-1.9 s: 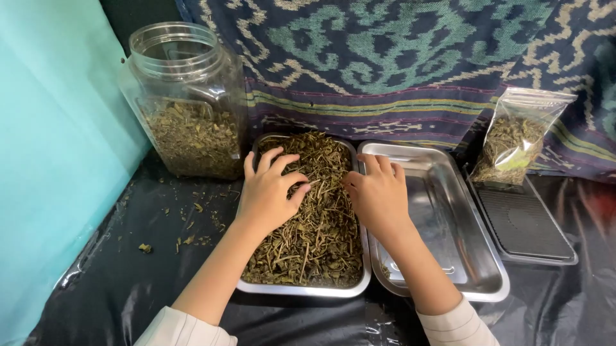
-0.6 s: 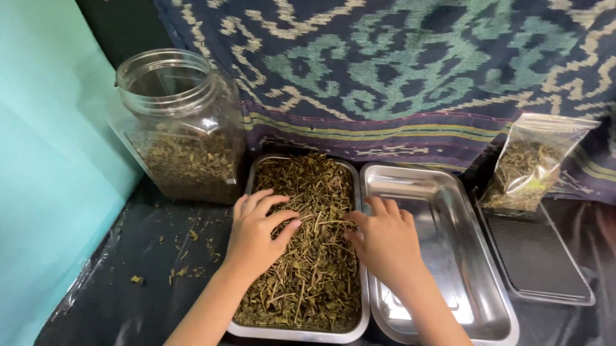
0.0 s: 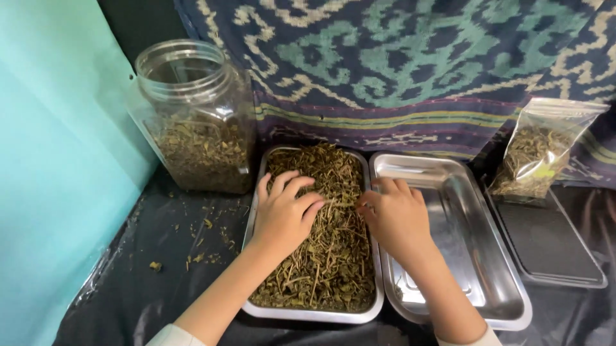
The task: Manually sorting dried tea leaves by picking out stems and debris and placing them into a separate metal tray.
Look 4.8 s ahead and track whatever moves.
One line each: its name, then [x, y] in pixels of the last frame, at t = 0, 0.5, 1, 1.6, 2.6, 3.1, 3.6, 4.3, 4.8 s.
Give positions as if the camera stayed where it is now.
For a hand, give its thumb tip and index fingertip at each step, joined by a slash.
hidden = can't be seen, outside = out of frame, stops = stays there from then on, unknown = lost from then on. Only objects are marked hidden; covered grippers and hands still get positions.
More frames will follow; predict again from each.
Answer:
long tea stem: [346, 205] [366, 196] [388, 204] hidden hidden [424, 229] stops
short tea stem: hidden hidden hidden hidden [343, 207] [414, 204] [407, 233] hidden hidden
left hand: [321, 201]/[319, 202] [319, 197]/[314, 198] [313, 196]/[310, 196] [313, 195]/[311, 195] [327, 205]/[324, 202] [309, 193]/[307, 195] [310, 195]/[308, 197] [325, 222]/[325, 209] [330, 221]/[323, 187]
right hand: [363, 208]/[364, 206] [387, 203]/[386, 199] [404, 208]/[401, 205] [421, 213]/[417, 203] [353, 207]/[354, 208] [420, 203]/[419, 201] [425, 213]/[425, 210] [361, 232]/[359, 228] [347, 232]/[345, 230]

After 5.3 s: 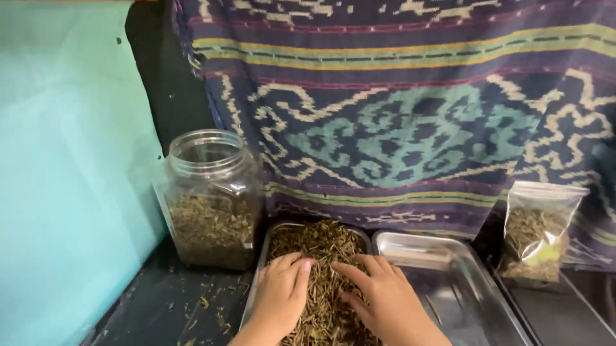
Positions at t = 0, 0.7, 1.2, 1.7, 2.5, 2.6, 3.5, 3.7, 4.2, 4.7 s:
tea stem with leaf scrap: hidden hidden [338, 283] [348, 280] [357, 272] [358, 270] [381, 267] [411, 273] [425, 296] [420, 301]
left hand: [306, 261]/[316, 261] [303, 286]/[314, 282] [311, 289]/[310, 288] [313, 288]/[313, 289] [310, 291]/[310, 292] [307, 288]/[307, 289] [303, 279]/[300, 279] [302, 282]/[296, 282] [300, 281]/[297, 281] [314, 284]/[307, 287]
right hand: [342, 294]/[332, 263] [347, 289]/[336, 274] [353, 285]/[354, 288] [360, 280]/[361, 280] [369, 271]/[373, 272] [373, 270]/[376, 270] [396, 270]/[392, 262] [430, 269]/[421, 271] [438, 286]/[430, 289] [354, 288]/[352, 276]

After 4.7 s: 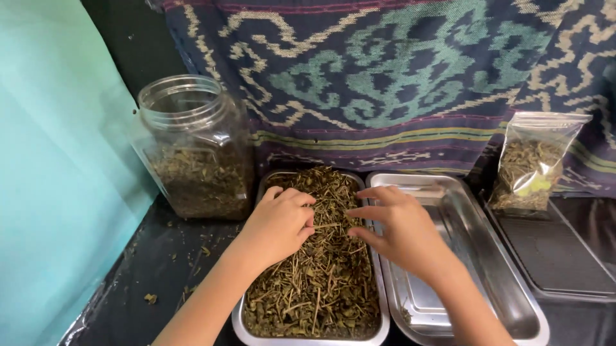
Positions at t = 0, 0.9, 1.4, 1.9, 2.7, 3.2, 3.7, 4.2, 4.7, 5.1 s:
tea stem with leaf scrap: [416, 238] [406, 246] stops
thin pale tea stem: [328, 226] [384, 217] [410, 238] [415, 252] stops
handful of dried tea leaves: hidden hidden hidden hidden hidden hidden [301, 248] [303, 218] [301, 194] hidden
handful of dried tea leaves: hidden hidden hidden hidden hidden hidden [327, 259] [337, 236] [332, 224] hidden
left hand: [312, 229]/[305, 232] [290, 217]/[289, 207] [288, 222]/[289, 206] [294, 228]/[292, 220] [291, 211]/[297, 203] [299, 295]/[309, 208] [296, 282]/[306, 209] [304, 237]/[310, 200] [305, 203]/[297, 174] [293, 190]/[302, 176]
right hand: [351, 230]/[349, 219] [404, 217]/[402, 213] [424, 233]/[420, 230] [390, 220]/[387, 215] [333, 250]/[323, 225] [321, 307]/[307, 234] [334, 279]/[318, 236] [336, 250]/[324, 222] [325, 235]/[316, 198] [332, 260]/[308, 242]

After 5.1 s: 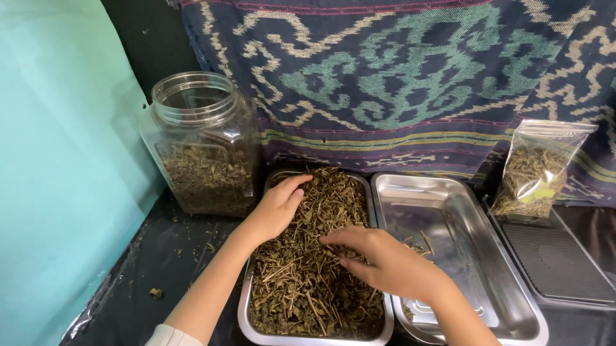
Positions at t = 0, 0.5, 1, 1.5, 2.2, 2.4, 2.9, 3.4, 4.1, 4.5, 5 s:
handful of dried tea leaves: hidden hidden [354, 256] [340, 266] [340, 244] [345, 239] [346, 239] [364, 210] [351, 220] hidden hidden
left hand: [302, 190]/[311, 176] [312, 191]/[310, 174] [350, 222]/[329, 172] [338, 221]/[326, 177] [330, 206]/[332, 180] [330, 204]/[334, 179] [341, 206]/[333, 185] [315, 200]/[319, 185] [314, 194]/[319, 181] [307, 185]/[316, 181] [311, 181]/[317, 178]
right hand: [343, 260]/[318, 242] [360, 235]/[352, 210] [345, 298]/[340, 206] [342, 310]/[331, 225] [338, 265]/[333, 227] [342, 260]/[335, 220] [331, 254]/[323, 233] [347, 219]/[348, 194] [352, 231]/[336, 211] [357, 231]/[345, 228] [360, 234]/[352, 224]

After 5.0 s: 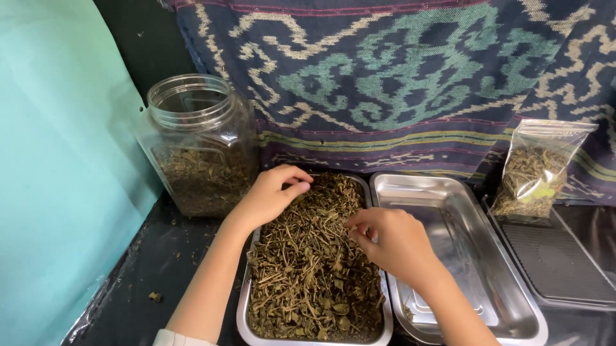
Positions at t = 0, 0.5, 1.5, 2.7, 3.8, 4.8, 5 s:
yellow-green dried leaf: hidden hidden hidden hidden hidden [346, 262] [332, 218]
left hand: [308, 185]/[314, 180] [346, 314]/[363, 273] [327, 231]/[318, 193] [309, 184]/[306, 184] [300, 260]/[300, 233] [333, 261]/[333, 260] [320, 223]/[318, 225]
right hand: [358, 237]/[350, 227] [374, 235]/[360, 233] [344, 338]/[325, 237] [328, 225]/[314, 195] [340, 267]/[338, 256] [361, 244]/[356, 238] [357, 246]/[352, 239]

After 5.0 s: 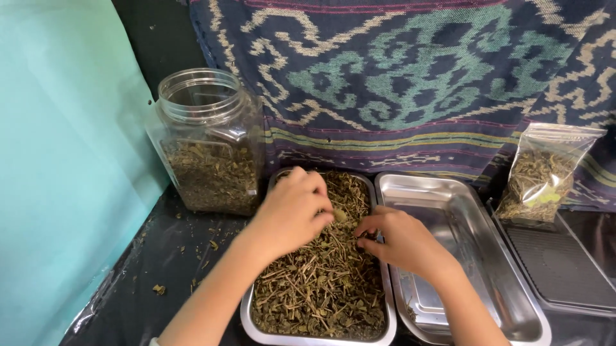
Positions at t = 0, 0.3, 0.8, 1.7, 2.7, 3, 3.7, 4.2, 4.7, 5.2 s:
clear plastic jar of tea leaves: [208, 147] [208, 147] [208, 147] [212, 146] [212, 158] stops
yellow-green dried leaf: [339, 214] [287, 144] [207, 100] hidden hidden hidden hidden hidden hidden hidden
left hand: [326, 219]/[324, 221] [283, 154]/[274, 150] [210, 111]/[201, 111] [217, 119]/[204, 121] [214, 135]/[202, 131] [232, 139]/[211, 114] [336, 222]/[332, 213] [331, 215]/[327, 211] [328, 210]/[326, 208] [326, 211]/[323, 207]
right hand: [362, 243]/[358, 236] [356, 245]/[354, 238] [353, 243]/[351, 235] [355, 241]/[352, 235] [355, 242]/[353, 237] [355, 242]/[354, 236] [361, 225]/[361, 222] stops

